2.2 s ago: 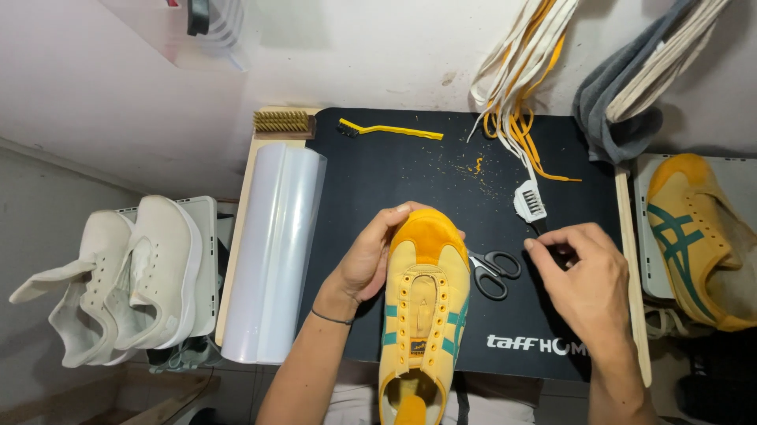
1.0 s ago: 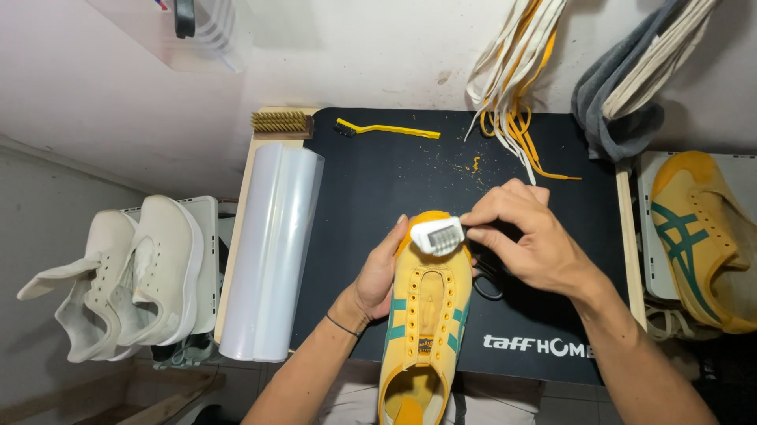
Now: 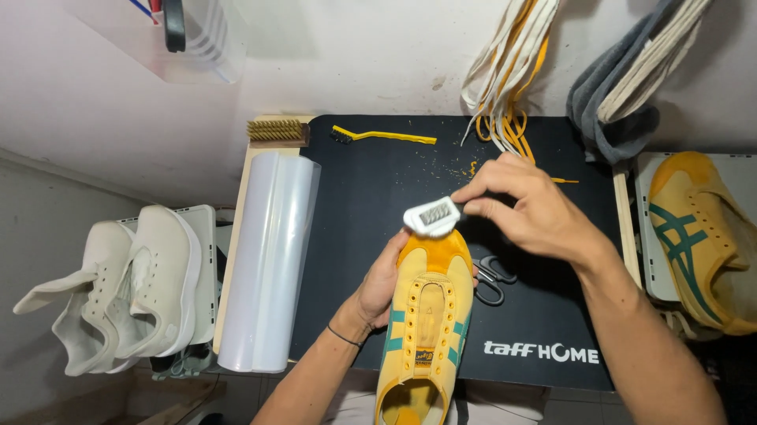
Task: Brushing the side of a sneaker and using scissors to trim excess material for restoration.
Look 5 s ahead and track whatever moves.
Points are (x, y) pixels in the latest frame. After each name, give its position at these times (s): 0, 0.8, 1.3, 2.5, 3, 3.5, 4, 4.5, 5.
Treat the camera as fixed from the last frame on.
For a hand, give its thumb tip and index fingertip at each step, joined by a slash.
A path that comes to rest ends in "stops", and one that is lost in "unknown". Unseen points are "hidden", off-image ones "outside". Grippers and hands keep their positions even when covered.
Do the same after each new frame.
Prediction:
yellow sneaker with green stripes: (426, 328) (412, 330) (406, 330) (408, 335) (411, 333) (407, 335) (403, 334) stops
white suede brush with black handle: (439, 216) (453, 241) (468, 204) (432, 234) (442, 196) (447, 236) (461, 213) (452, 231) (445, 220)
left hand: (416, 223)/(467, 236) (408, 222)/(468, 248) (402, 225)/(459, 252) (411, 232)/(468, 251) (414, 227)/(471, 245) (409, 228)/(469, 252) (398, 231)/(457, 248) (394, 228)/(455, 248) (387, 230)/(445, 253)
right hand: (461, 206)/(454, 202) (467, 231)/(462, 225) (486, 199)/(481, 190) (451, 223)/(443, 218) (466, 188)/(459, 183) (464, 225)/(456, 218) (481, 209)/(475, 196) (464, 225)/(460, 213) (465, 215)/(458, 202)

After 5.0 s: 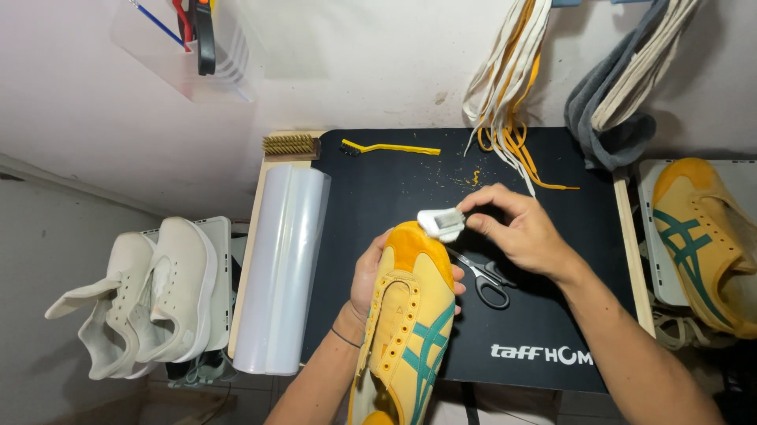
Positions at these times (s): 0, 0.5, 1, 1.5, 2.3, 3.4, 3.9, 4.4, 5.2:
yellow sneaker with green stripes: (406, 328) (405, 327) (403, 328) (404, 323) (399, 326) (397, 320) (401, 318) (403, 311) (416, 290)
white suede brush with black handle: (447, 223) (459, 218) (446, 241) (465, 218) (442, 247) (452, 237) (460, 227) (471, 202) (494, 179)
left hand: (393, 234)/(447, 254) (391, 233)/(441, 252) (392, 228)/(443, 246) (392, 227)/(432, 249) (381, 227)/(430, 242) (380, 214)/(411, 234) (379, 214)/(413, 220) (371, 208)/(402, 210) (374, 197)/(405, 202)
right hand: (465, 218)/(459, 206) (474, 217)/(468, 204) (459, 230)/(454, 223) (482, 215)/(476, 202) (455, 240)/(450, 231) (467, 228)/(461, 220) (478, 222)/(473, 210) (487, 203)/(485, 188) (514, 186)/(490, 193)

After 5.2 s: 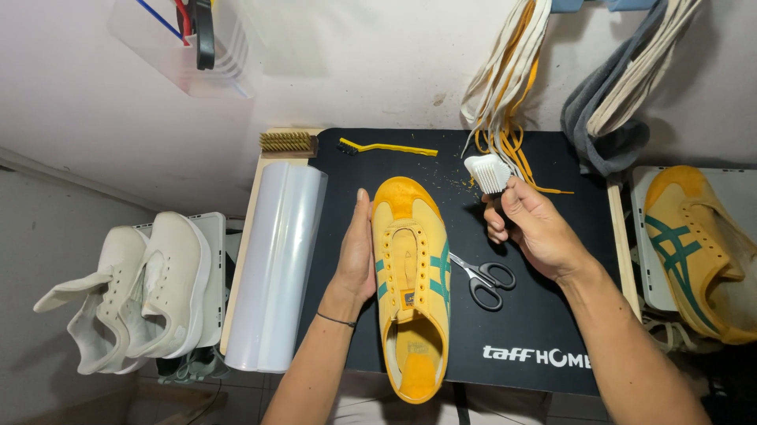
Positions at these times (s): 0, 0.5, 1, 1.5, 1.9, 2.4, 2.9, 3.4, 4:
yellow sneaker with green stripes: (410, 288) (405, 291) (402, 297) (398, 301) (400, 303) stops
white suede brush with black handle: (491, 179) (461, 211) (458, 219) (456, 224) (451, 228) (447, 228) (457, 213) (456, 213) (448, 204)
left hand: (372, 194)/(402, 201) (397, 228)/(402, 199) (415, 255)/(419, 222) (410, 253)/(413, 225) (413, 254)/(414, 226) (416, 255)/(415, 228) stops
right hand: (510, 187)/(486, 193) (479, 203)/(470, 208) (470, 199)/(463, 220) (466, 204)/(464, 221) (461, 210)/(465, 225) (456, 209)/(461, 224) (470, 194)/(473, 212) (465, 195)/(469, 209) (457, 185)/(465, 200)

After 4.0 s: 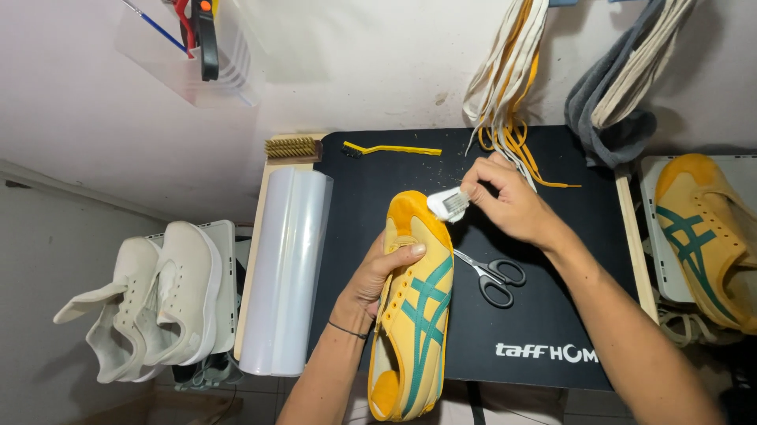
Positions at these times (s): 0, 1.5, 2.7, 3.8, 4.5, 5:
white suede brush with black handle: (453, 203) (455, 228) (463, 209) (476, 212) (466, 225) (465, 236)
right hand: (461, 184)/(470, 198) (471, 233)/(467, 219) (475, 227)/(480, 214) (486, 230)/(492, 219) (480, 230)/(478, 216) (479, 227)/(473, 223)

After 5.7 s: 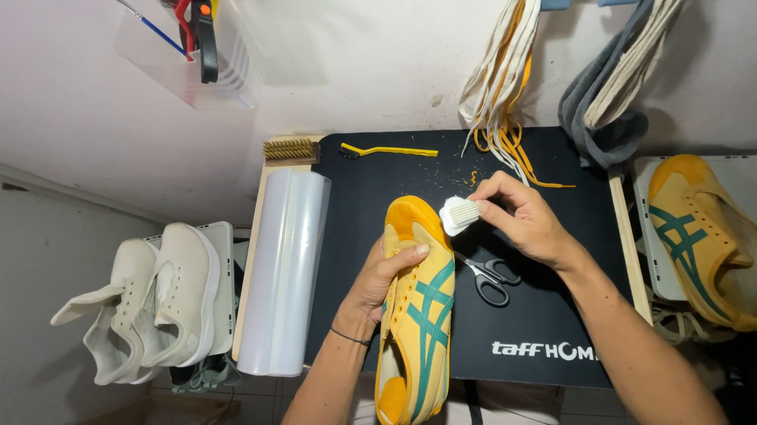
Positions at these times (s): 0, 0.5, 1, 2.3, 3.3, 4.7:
white suede brush with black handle: (462, 214) (462, 215) (475, 202) (479, 228) (460, 235) (491, 210)
right hand: (478, 203)/(473, 203) (477, 204)/(471, 204) (494, 209)/(491, 203) (488, 254)/(492, 247) (473, 254)/(476, 244) (514, 224)/(502, 223)

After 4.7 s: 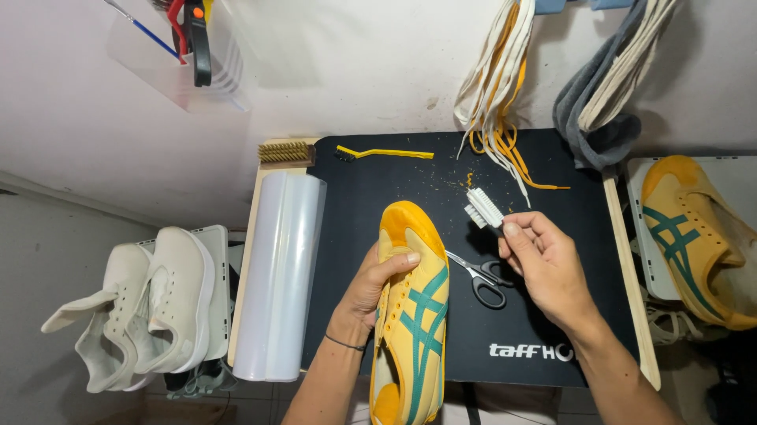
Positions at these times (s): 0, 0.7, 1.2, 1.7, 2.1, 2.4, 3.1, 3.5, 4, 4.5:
white suede brush with black handle: (487, 213) (451, 241) (459, 233) (448, 238) (466, 212) (467, 220) (464, 235) (448, 218) (452, 199) (462, 198)
right hand: (511, 226)/(498, 225) (467, 271)/(468, 255) (472, 264)/(471, 253) (467, 266)/(460, 255) (484, 240)/(478, 231) (482, 250)/(480, 241) (474, 271)/(473, 255) (471, 240)/(462, 232) (471, 220)/(463, 214) (479, 222)/(473, 210)

